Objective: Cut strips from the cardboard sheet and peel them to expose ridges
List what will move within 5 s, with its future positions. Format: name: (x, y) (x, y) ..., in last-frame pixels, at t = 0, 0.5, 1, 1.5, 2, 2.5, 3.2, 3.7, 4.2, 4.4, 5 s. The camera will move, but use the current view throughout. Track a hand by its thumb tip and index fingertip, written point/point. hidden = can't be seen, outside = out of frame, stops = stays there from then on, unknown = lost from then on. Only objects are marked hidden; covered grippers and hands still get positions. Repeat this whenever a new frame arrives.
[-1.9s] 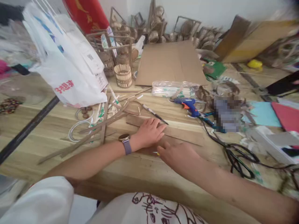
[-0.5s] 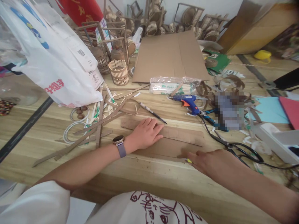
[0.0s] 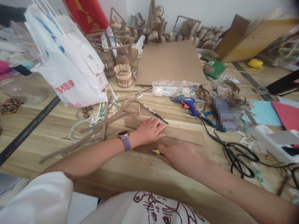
yellow and black utility knife: (158, 152) (154, 151) (153, 152) (169, 156) (167, 151) (148, 150) (146, 149) (146, 150) (175, 156) (164, 155) (144, 150)
right hand: (161, 155)/(163, 154) (161, 151)/(160, 151) (168, 151)/(160, 151) (181, 154)/(174, 156) (170, 153)/(172, 153) (152, 151)/(154, 150) (158, 150)/(154, 151) (161, 151)/(153, 151) (179, 152)/(176, 153) (165, 155)/(170, 155) (156, 151)/(151, 151)

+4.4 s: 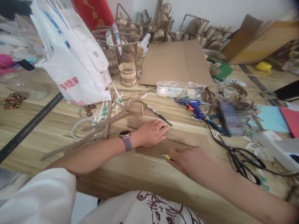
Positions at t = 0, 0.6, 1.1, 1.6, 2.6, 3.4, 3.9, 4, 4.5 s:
yellow and black utility knife: (168, 157) (146, 152) (144, 152) (160, 155) (146, 151) (157, 154) (182, 120) (180, 118) (190, 122)
left hand: (166, 138)/(168, 128) (165, 137)/(168, 128) (165, 138)/(168, 128) (166, 139)/(168, 127) (165, 137)/(167, 128) (165, 138)/(168, 128) (164, 134)/(167, 127) (162, 130)/(166, 124) (142, 160)/(151, 136)
right hand: (169, 158)/(174, 158) (159, 153)/(154, 152) (157, 155)/(153, 149) (175, 155)/(169, 155) (158, 151)/(154, 153) (170, 153)/(165, 156) (182, 124)/(183, 120) (181, 121)/(182, 115) (197, 173)/(195, 147)

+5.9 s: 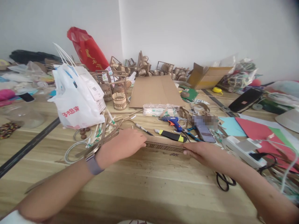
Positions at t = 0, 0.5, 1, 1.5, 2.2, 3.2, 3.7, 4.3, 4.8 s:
yellow and black utility knife: (171, 135) (171, 135) (171, 135) (168, 134) (189, 152) (200, 169) (196, 176) (194, 181) (195, 173)
small rectangular cardboard sheet: (158, 147) (159, 146) (148, 161) (144, 168) (146, 163) (145, 157) (142, 151) (142, 153) (146, 154)
left hand: (145, 143)/(142, 144) (150, 143)/(146, 143) (144, 176)/(154, 158) (145, 189)/(153, 163) (149, 185)/(153, 158) (147, 176)/(153, 150) (145, 168)/(152, 148) (148, 170)/(152, 149) (155, 165)/(157, 147)
right hand: (184, 150)/(180, 153) (181, 145)/(178, 140) (172, 179)/(162, 170) (173, 138)/(170, 133) (190, 159)/(183, 152) (201, 175)/(193, 164) (200, 181)/(189, 168) (198, 187)/(188, 173) (199, 178)/(190, 165)

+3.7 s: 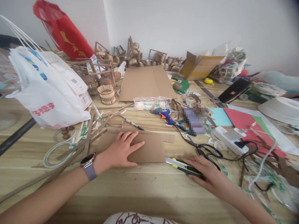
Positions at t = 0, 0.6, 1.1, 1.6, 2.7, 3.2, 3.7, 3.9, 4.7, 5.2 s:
yellow and black utility knife: (185, 168) (183, 173) (185, 164) (182, 170) (177, 163) (177, 161) (168, 169) (165, 174) (164, 173) (163, 175)
small rectangular cardboard sheet: (132, 147) (132, 149) (136, 149) (137, 151) (138, 154) stops
left hand: (136, 164)/(143, 143) (139, 166)/(143, 144) (146, 160)/(148, 142) (143, 156)/(147, 142) (148, 164)/(149, 141) (147, 151)/(149, 139) (145, 149)/(149, 139) (145, 149)/(149, 138) (159, 152)/(154, 136) (159, 153)/(155, 136)
right hand: (189, 172)/(179, 160) (187, 178)/(178, 165) (188, 168)/(180, 157) (185, 175)/(177, 162) (181, 169)/(173, 157) (180, 165)/(172, 153) (175, 174)/(164, 161) (172, 179)/(161, 165) (171, 177)/(160, 164) (169, 181)/(159, 168)

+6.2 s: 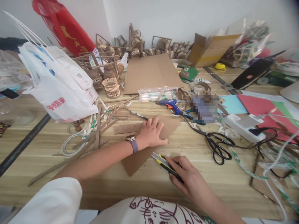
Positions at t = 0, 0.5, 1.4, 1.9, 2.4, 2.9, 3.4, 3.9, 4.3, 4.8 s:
yellow and black utility knife: (167, 167) (158, 178) (152, 181) (168, 179) (178, 180) stops
small rectangular cardboard sheet: (148, 144) (148, 143) (150, 142) (149, 132) (137, 127) stops
thin cardboard strip: hidden hidden hidden (150, 154) (150, 154) (154, 136) (167, 122) (142, 119) (139, 119) (138, 113)
left hand: (167, 142)/(162, 126) (167, 141)/(162, 126) (168, 142)/(163, 125) (167, 137)/(166, 119) (153, 134)/(154, 125) (124, 117)/(127, 119) (167, 154)/(167, 156) (153, 131)/(152, 135) (156, 135)/(151, 135) (156, 139)/(152, 138)
right hand: (175, 174)/(164, 160) (171, 184)/(155, 169) (166, 184)/(150, 174) (181, 184)/(164, 172) (171, 151)/(164, 148) (173, 142)/(173, 143) (166, 127)/(163, 131) (160, 141)/(157, 144) (160, 144)/(156, 147) (159, 145)/(155, 148)

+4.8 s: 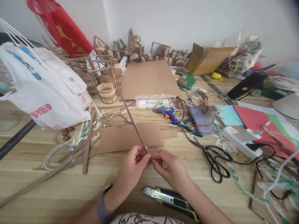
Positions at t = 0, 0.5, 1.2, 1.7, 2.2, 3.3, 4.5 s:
thin cardboard strip: (134, 123) (136, 122) (142, 126) (152, 133) (154, 134) (154, 141) (147, 141)
left hand: (151, 154)/(147, 151) (151, 154)/(148, 152) (152, 155)/(150, 152) (153, 156)/(154, 164) (148, 165)/(149, 171) (152, 170)/(150, 177) (153, 170)/(147, 182)
right hand: (155, 161)/(150, 164) (155, 160)/(153, 166) (156, 163)/(158, 168) (156, 164)/(157, 171) (157, 162)/(158, 167) (164, 169)/(164, 173) (159, 164)/(158, 169)

